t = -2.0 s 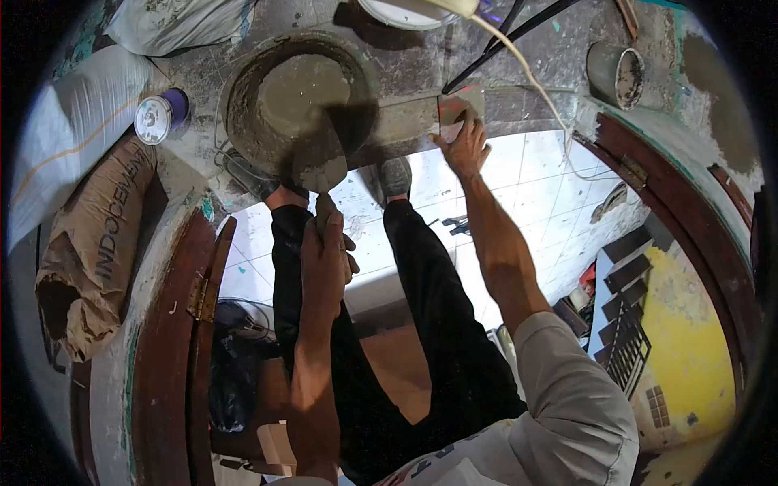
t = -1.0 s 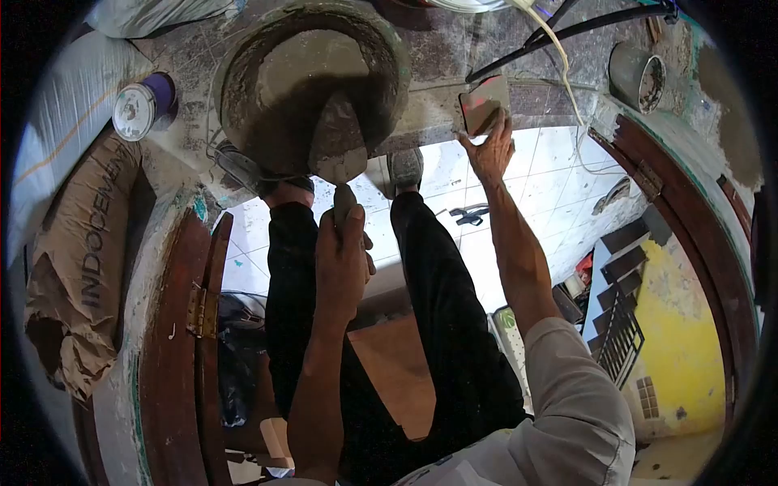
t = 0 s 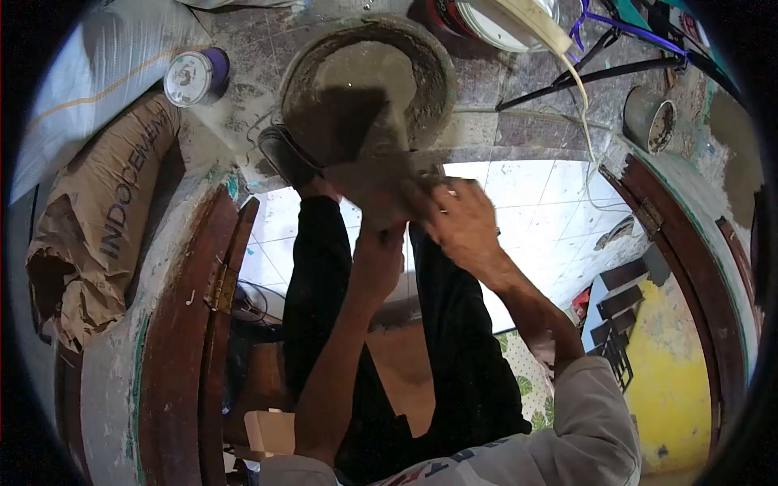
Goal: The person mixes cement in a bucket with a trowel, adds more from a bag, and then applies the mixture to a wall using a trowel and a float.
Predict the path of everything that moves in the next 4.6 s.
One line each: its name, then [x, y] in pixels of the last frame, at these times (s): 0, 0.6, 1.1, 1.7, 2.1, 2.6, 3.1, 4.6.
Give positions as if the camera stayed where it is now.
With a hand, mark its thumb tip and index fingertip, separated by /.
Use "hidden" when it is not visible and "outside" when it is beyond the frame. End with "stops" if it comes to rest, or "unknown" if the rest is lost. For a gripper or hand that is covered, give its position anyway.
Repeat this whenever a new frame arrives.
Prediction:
pointed steel trowel with wooden handle: [387, 136] [346, 124] [358, 133] [359, 140] [342, 132] [349, 136] [351, 138] [360, 128]
flat red cement-stained scraper: [383, 188] [340, 179] [369, 144] [407, 75] [376, 190] [363, 140] [382, 79] [401, 171]
left hand: [401, 222]/[392, 214] [372, 214]/[368, 216] [375, 218]/[357, 193] [368, 209]/[340, 193] [370, 219]/[347, 196] [360, 214]/[336, 175] [364, 213]/[332, 180] [372, 218]/[350, 178]
right hand: [428, 214]/[414, 188] [389, 200]/[365, 167] [397, 173]/[388, 147] [427, 114]/[427, 91] [426, 214]/[417, 201] [406, 169]/[406, 157] [409, 112]/[416, 98] [452, 195]/[451, 191]

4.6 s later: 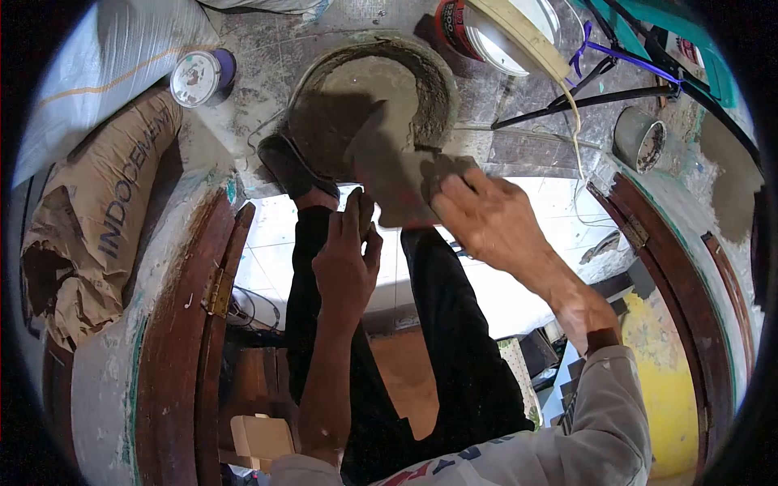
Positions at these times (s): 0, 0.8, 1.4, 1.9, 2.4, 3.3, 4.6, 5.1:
pointed steel trowel with wooden handle: [367, 143] [373, 167] [363, 153] [351, 173] [325, 181] [354, 181] [319, 191] [307, 185]
flat red cement-stained scraper: [407, 188] [386, 122] [388, 155] [461, 84] [393, 152] [413, 147] [446, 89] [479, 190]
left hand: [374, 231]/[356, 192] [343, 240]/[337, 196] [369, 230]/[345, 192] [371, 244]/[352, 230] [341, 249]/[351, 238] [371, 248]/[369, 234] [353, 255]/[324, 239] [340, 248]/[335, 241]
right hand: [453, 213]/[453, 210] [420, 148]/[425, 133] [430, 188]/[440, 175] [464, 144]/[481, 115] [433, 175]/[416, 146] [439, 165]/[441, 124] [468, 125]/[479, 100] [490, 208]/[491, 200]

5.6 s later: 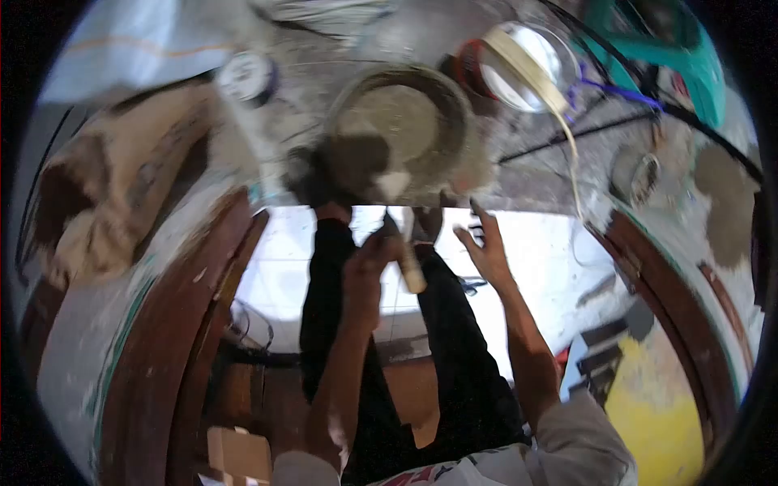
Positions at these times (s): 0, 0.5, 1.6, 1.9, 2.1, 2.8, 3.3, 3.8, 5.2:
pointed steel trowel with wooden handle: [391, 194] [257, 201] [77, 221] [90, 210] [93, 209] [165, 166] [161, 177] [140, 174] [29, 247]
left hand: [391, 243]/[393, 231] [379, 347]/[318, 300] [270, 349]/[238, 331] [269, 349]/[238, 331] [256, 349]/[227, 332] [264, 333]/[261, 322] [266, 326]/[238, 317] [225, 354]/[216, 323] [293, 366]/[266, 338]
right hand: [458, 231]/[474, 204] [374, 345]/[389, 254] [94, 203]/[95, 196] [102, 204]/[100, 186] [99, 192]/[99, 176] [191, 138]/[190, 136] [187, 139]/[186, 139] [154, 132]/[151, 136] [25, 241]/[45, 214]

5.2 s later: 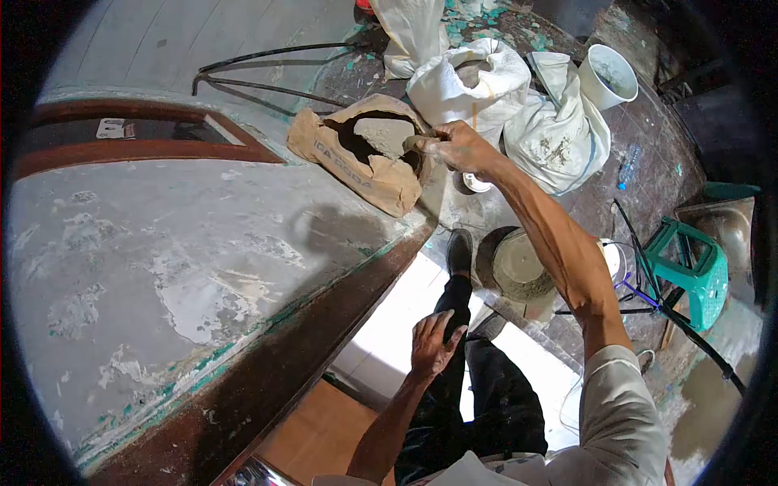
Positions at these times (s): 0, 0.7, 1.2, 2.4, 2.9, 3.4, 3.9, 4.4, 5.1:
pointed steel trowel with wooden handle: [391, 137] [462, 179] [552, 281] [539, 282] [541, 283] [539, 279] [568, 293] [607, 337] hidden
left hand: [465, 329]/[450, 312] [468, 343]/[456, 326] [477, 361]/[473, 348] [474, 367]/[472, 353] [475, 367]/[472, 353] [480, 369]/[478, 351] [527, 369]/[525, 342] [614, 315]/[623, 278] [709, 356]/[726, 312]
right hand: [418, 143]/[426, 150] [511, 212]/[504, 201] [568, 309]/[565, 301] [547, 301]/[545, 296] [549, 305]/[549, 303] [535, 309]/[541, 300] [552, 317]/[563, 304] [556, 406]/[551, 385] [604, 390]/[600, 366]

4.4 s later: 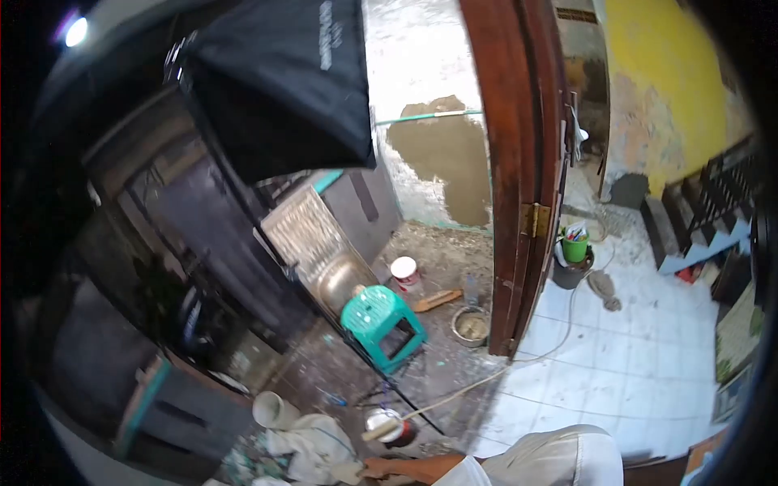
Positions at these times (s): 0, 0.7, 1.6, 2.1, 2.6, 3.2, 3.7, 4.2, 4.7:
pointed steel trowel with wooden handle: [350, 469] hidden [361, 470] [388, 470] [398, 478] [391, 481] [384, 473] [380, 479] [395, 485]
left hand: [330, 474]/[314, 471] [292, 441]/[276, 437] outside outside outside outside outside stops
right hand: [417, 477]/[419, 475] [380, 460]/[382, 458] [375, 471]/[381, 466] [404, 469]/[402, 464] [414, 477]/[409, 472] [406, 478]/[400, 475] [399, 472]/[394, 469] [392, 476]/[386, 475] [404, 480]/[401, 478]

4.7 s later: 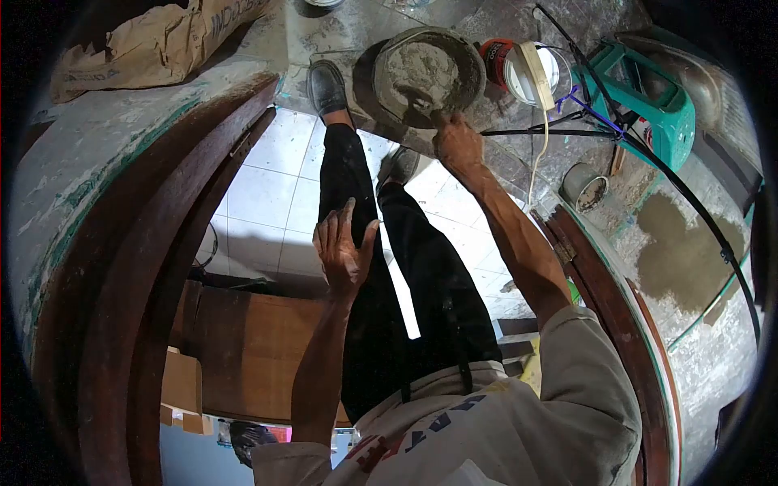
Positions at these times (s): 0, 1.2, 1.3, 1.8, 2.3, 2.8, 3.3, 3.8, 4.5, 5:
pointed steel trowel with wooden handle: [422, 103] [445, 80] [449, 82] [434, 104] [447, 73] [430, 78] [449, 80] [421, 109] [445, 96] [423, 79]
right hand: [442, 130]/[442, 117] [462, 109]/[463, 96] [467, 103]/[469, 89] [448, 136]/[448, 117] [465, 96]/[460, 84] [448, 100]/[438, 85] [449, 109]/[448, 91] [430, 136]/[433, 123] [448, 117]/[448, 109] [437, 109]/[438, 98]

